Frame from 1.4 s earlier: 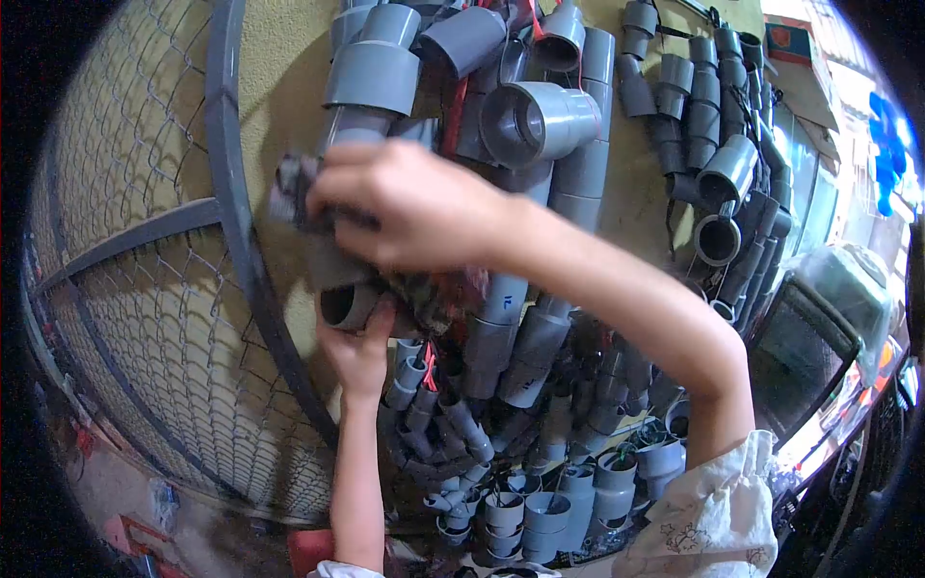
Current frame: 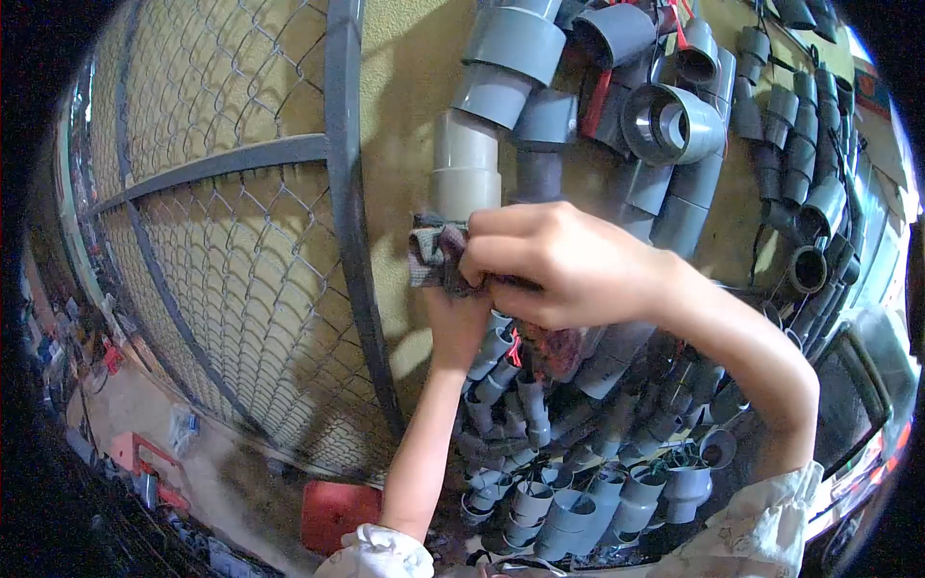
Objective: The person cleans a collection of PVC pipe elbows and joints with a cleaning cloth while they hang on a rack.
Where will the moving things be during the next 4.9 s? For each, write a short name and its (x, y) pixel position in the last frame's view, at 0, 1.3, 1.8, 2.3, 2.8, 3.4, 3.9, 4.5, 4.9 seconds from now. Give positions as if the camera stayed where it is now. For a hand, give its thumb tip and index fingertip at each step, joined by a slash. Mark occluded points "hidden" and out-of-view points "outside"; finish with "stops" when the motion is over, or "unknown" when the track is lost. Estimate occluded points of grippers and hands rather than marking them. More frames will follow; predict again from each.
patterned cleaning cloth: (455, 263) (411, 317) (421, 310) (392, 306) (412, 306) (458, 290) (412, 338) (423, 364) (447, 378)
beige PVC pipe fitting: (465, 238) (425, 239) (378, 226) (350, 173) (360, 202) (412, 246) (343, 239) (373, 246) (406, 244)
left hand: (495, 263)/(469, 233) (363, 222)/(432, 226) (332, 204)/(394, 179) (315, 159)/(371, 153) (328, 198)/(375, 178) (363, 220)/(389, 204) (317, 233)/(357, 210) (359, 256)/(432, 218) (389, 267)/(465, 244)
right hand: (511, 275)/(498, 249) (450, 338)/(442, 323) (420, 225)/(409, 194) (396, 242)/(381, 210) (392, 241)/(376, 224) (435, 208)/(417, 181) (391, 232)/(376, 196) (412, 261)/(427, 234) (452, 268)/(473, 256)

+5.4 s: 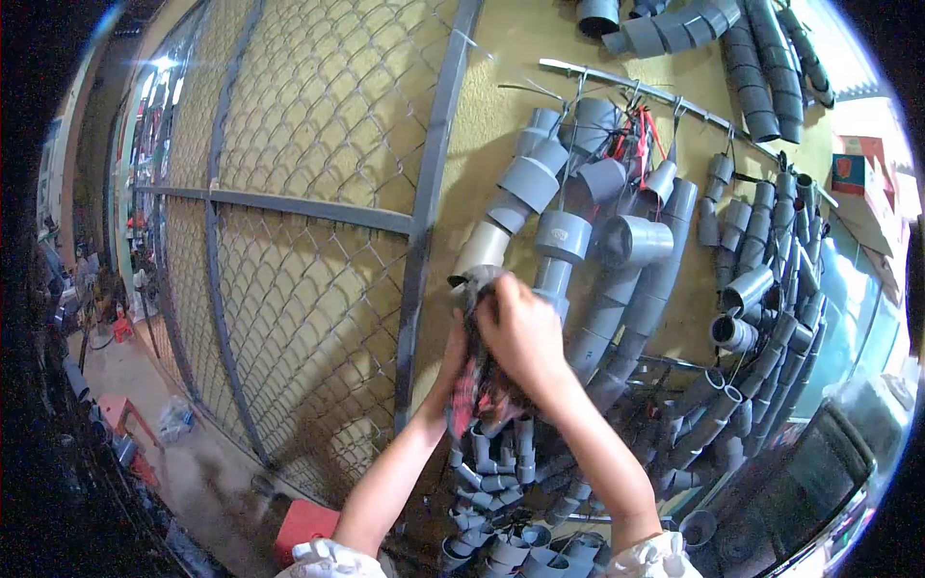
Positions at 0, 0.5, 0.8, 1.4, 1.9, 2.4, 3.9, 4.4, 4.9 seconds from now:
patterned cleaning cloth: (480, 368) (486, 369) (503, 354) (480, 357) (467, 426) (496, 382) outside (645, 577) (678, 569)
beige PVC pipe fitting: (462, 293) (462, 303) (467, 301) (473, 303) (484, 323) (504, 336) hidden hidden hidden
left hand: (451, 311)/(494, 311) (464, 311)/(503, 301) (461, 309)/(504, 301) (466, 317)/(506, 310) (454, 311)/(491, 311) (501, 329)/(507, 316) (536, 534)/(539, 531) (634, 577)/(635, 577) (658, 563)/(662, 562)
right hand: (482, 311)/(499, 303) (488, 309)/(502, 301) (498, 302)/(515, 299) (483, 352)/(497, 354) (469, 399)/(480, 393) (539, 343)/(528, 329) outside (698, 570)/(673, 554) (694, 577)/(696, 568)

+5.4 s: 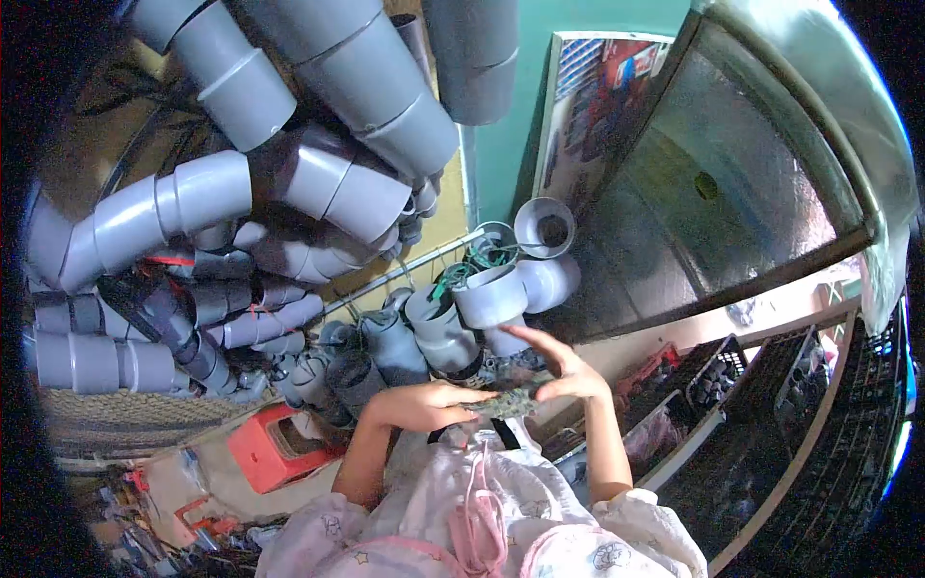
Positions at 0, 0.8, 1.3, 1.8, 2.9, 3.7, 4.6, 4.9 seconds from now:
patterned cleaning cloth: (503, 405) (568, 289) (516, 265) (496, 258) (483, 283) (502, 293) (541, 283) (530, 344)
left hand: (472, 415)/(495, 393) (462, 333)/(459, 330) (518, 334)/(491, 316) (517, 345)/(482, 321) (504, 343)/(481, 330) (475, 329)/(464, 322) (493, 259)/(484, 280) (468, 230)/(463, 247)
right hand: (536, 404)/(513, 333) (549, 302)/(560, 285) (506, 287)/(519, 266) (505, 275)/(517, 257) (488, 320)/(483, 291) (497, 338)/(502, 309) (568, 297)/(556, 298) (552, 326)/(534, 329)

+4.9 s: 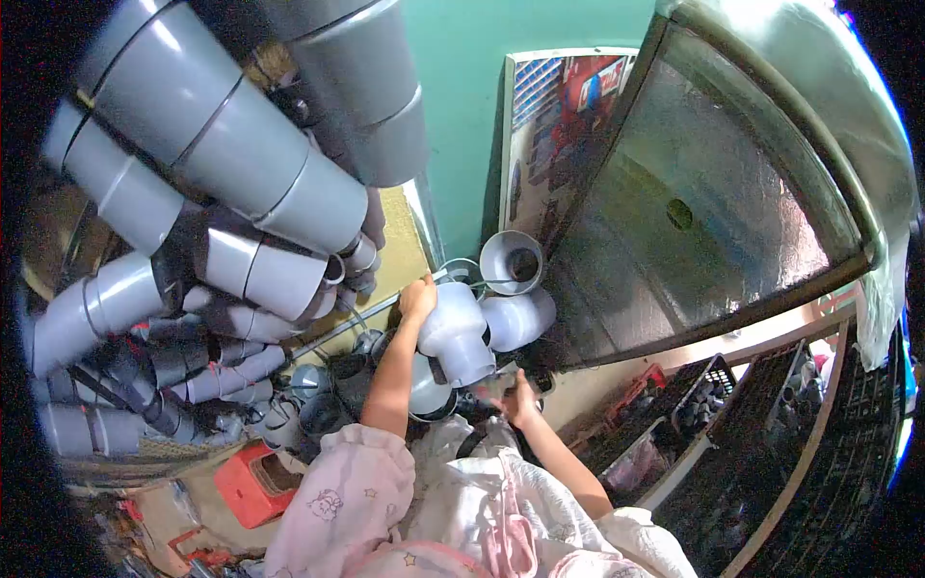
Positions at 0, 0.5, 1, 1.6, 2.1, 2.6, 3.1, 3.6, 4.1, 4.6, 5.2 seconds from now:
patterned cleaning cloth: (499, 386) (462, 294) (481, 323) (433, 302) (432, 299) (446, 309) (440, 355) (448, 357) (459, 351) (518, 344) (447, 368)
large light gray PVC reducer: (454, 332) (434, 311) (436, 314) (435, 338) (447, 345) (450, 348) (445, 321) (445, 323) (443, 318) (451, 334) (452, 331)
left hand: (428, 272)/(425, 290) (455, 363)/(430, 339) (429, 364)/(418, 339) (428, 360)/(420, 336) (436, 365)/(427, 340) (439, 369)/(430, 342) (445, 375)/(433, 349) (450, 372)/(429, 354) (446, 373)/(432, 354) (449, 379)/(443, 377) (456, 385)/(454, 374)
right hand: (521, 367)/(503, 370) (451, 332)/(459, 322) (458, 332)/(464, 339) (449, 335)/(454, 317) (449, 324)/(459, 285) (462, 334)/(467, 298) (463, 369)/(444, 350) (469, 380)/(452, 353) (483, 376)/(479, 351) (515, 344)/(508, 353) (470, 400)/(463, 371)

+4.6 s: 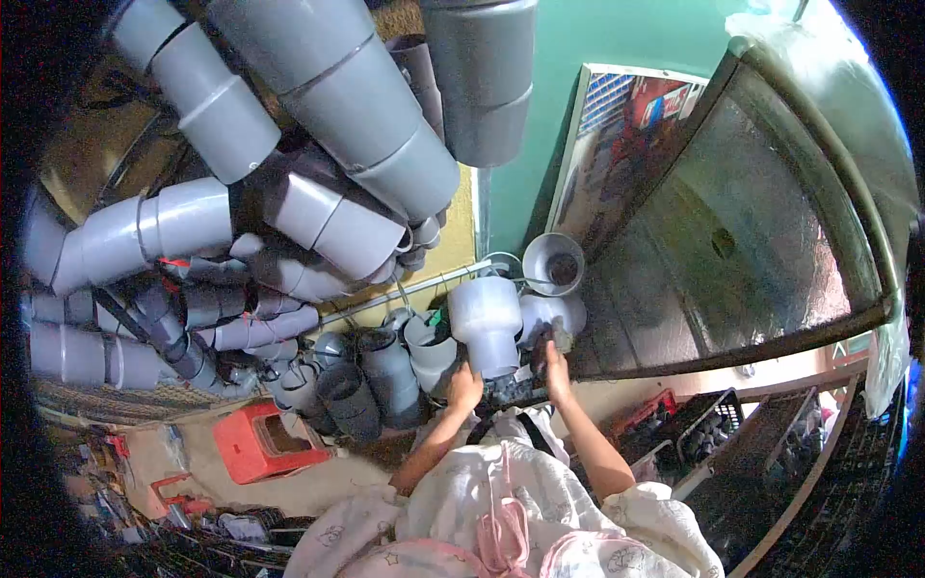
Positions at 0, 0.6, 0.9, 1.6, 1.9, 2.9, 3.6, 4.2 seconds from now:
patterned cleaning cloth: (549, 344) (480, 356) (522, 338) (482, 317) (474, 306) (478, 304) (472, 339) (473, 340)
large light gray PVC reducer: (486, 324) (486, 322) (484, 330) (486, 344) (481, 341) (483, 345) (488, 326) (492, 325)
left hand: (477, 368)/(470, 365) (481, 375)/(481, 364) (476, 381)/(472, 370) stops
right hand: (547, 343)/(538, 352) (496, 391)/(494, 362) (537, 357)/(529, 350) (499, 353)/(495, 326) (482, 339)/(476, 314) (492, 345)/(486, 321) (487, 368)/(470, 349) (498, 369)/(482, 348)

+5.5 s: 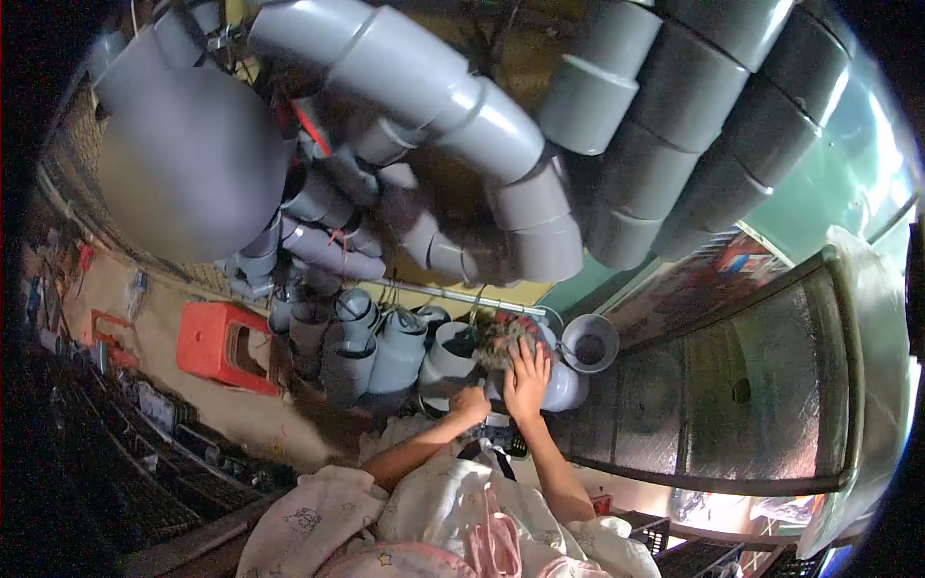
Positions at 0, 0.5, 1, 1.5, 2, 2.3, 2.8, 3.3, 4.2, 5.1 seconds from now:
patterned cleaning cloth: (504, 341) (525, 353) (519, 397) (555, 383) (471, 340) (462, 363) (471, 359) (469, 373) (529, 423) (542, 397)
large light gray PVC reducer: (502, 368) (509, 345) (528, 342) (515, 344) (514, 329) (529, 340) (514, 337) (517, 341) (514, 363) (538, 340)
left hand: (485, 402)/(480, 399) (494, 378)/(483, 388) (520, 369)/(502, 383) (527, 401)/(512, 386) (511, 369)/(518, 377) (529, 402)/(528, 393) (519, 396)/(521, 400) (521, 402)/(523, 404) (513, 406)/(519, 416) (511, 399)/(551, 376)
right hand: (511, 374)/(512, 354) (532, 391)/(537, 373) (538, 384)/(522, 371) (575, 374)/(560, 367) (493, 359)/(493, 349) (469, 383)/(477, 381) (486, 377)/(499, 373) (485, 388)/(490, 378) (539, 408)/(529, 401) (565, 392)/(547, 387)

